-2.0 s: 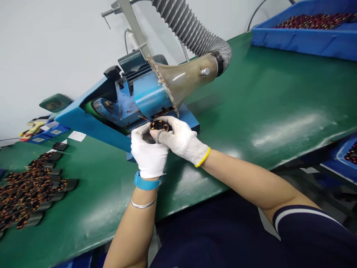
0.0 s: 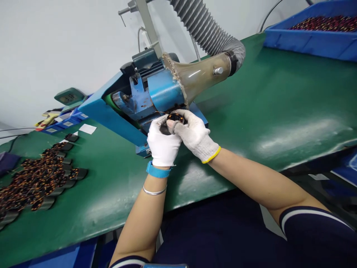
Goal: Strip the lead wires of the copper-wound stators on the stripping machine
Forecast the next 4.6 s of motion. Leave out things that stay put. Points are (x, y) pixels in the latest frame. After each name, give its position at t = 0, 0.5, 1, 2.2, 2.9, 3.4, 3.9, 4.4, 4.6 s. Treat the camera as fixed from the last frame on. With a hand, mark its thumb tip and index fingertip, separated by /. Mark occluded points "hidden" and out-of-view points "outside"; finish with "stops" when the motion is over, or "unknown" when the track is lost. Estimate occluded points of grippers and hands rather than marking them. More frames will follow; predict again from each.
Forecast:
copper-wound stator: (175, 120) (170, 146) (173, 145) (175, 139) (171, 120) (176, 119) (172, 142) (162, 162) (142, 173)
left hand: (178, 125)/(166, 117) (181, 149)/(164, 136) (163, 149)/(164, 142) (176, 148)/(161, 129) (179, 123)/(174, 120) (182, 122)/(175, 116) (178, 144)/(162, 133) (166, 169)/(161, 160) (126, 182)/(142, 169)
right hand: (165, 123)/(169, 114) (162, 155)/(163, 133) (176, 153)/(162, 136) (165, 150)/(168, 130) (171, 133)/(167, 115) (172, 130)/(171, 113) (168, 151)/(163, 130) (163, 179)/(152, 154) (162, 189)/(151, 163)

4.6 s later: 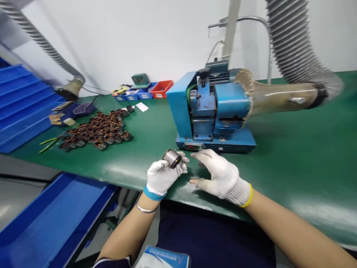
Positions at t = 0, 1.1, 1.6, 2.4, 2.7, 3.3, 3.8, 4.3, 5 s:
copper-wound stator: (172, 159) (126, 137) (126, 137) (126, 137) (123, 138) hidden hidden hidden hidden
pile of copper-wound stators: (98, 130) (98, 130) (98, 130) (98, 130) (98, 130) (90, 132) (74, 129) (67, 122) (67, 122)
left hand: (170, 158)/(181, 156) (198, 150)/(183, 128) (146, 163)/(128, 155) (111, 151)/(86, 155) (109, 150)/(82, 152) (92, 151)/(62, 151) (78, 145)/(56, 143) (72, 137)/(54, 142) (86, 149)/(76, 148)
right hand: (191, 180)/(190, 154) (190, 182)/(187, 172) (191, 183)/(188, 172) (131, 162)/(138, 142) (121, 152)/(129, 130) (97, 148)/(110, 126) (83, 143)/(96, 125) (81, 141)/(89, 131) (115, 115)/(125, 106)

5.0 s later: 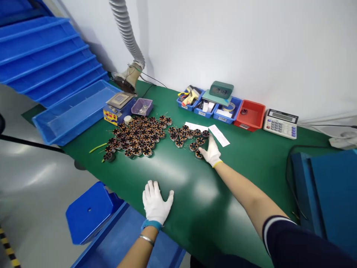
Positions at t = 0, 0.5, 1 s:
pile of copper-wound stators: (138, 136) (147, 133) (150, 135)
right hand: (199, 147)/(209, 134) (173, 144)/(181, 127) (187, 154)/(187, 145)

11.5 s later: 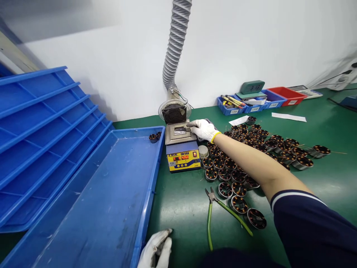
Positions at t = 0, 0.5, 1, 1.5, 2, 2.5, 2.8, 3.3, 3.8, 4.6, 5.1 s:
small metal scraper: (185, 129) (190, 125) (186, 128) (184, 133) (198, 134) (211, 127) (188, 117) (183, 120) (178, 124) (185, 123) (188, 128)
right hand: (191, 128)/(187, 125) (195, 125)/(192, 123) (191, 130)/(189, 130) (188, 135)/(186, 133) (200, 131)/(197, 130) (210, 131)/(208, 127) (188, 119)/(188, 119) (170, 121)/(172, 119) (178, 122)/(180, 119) (187, 118)/(187, 119) (193, 130)/(191, 129)

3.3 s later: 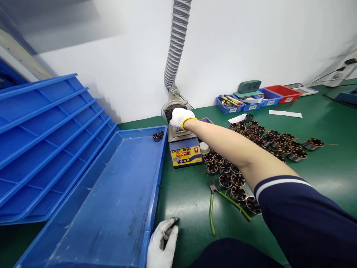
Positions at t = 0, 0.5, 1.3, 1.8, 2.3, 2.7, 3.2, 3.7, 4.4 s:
small metal scraper: (184, 119) (180, 122) (186, 121) (189, 126) (187, 131) (200, 130) (209, 124) hidden hidden
right hand: (173, 120)/(174, 118) (180, 120)/(181, 118) (187, 117)/(188, 118) (194, 128)/(192, 127) (192, 131)/(190, 129) (201, 127)/(199, 125) (211, 126)/(208, 123) (198, 138)/(195, 131) (212, 167)/(214, 160)

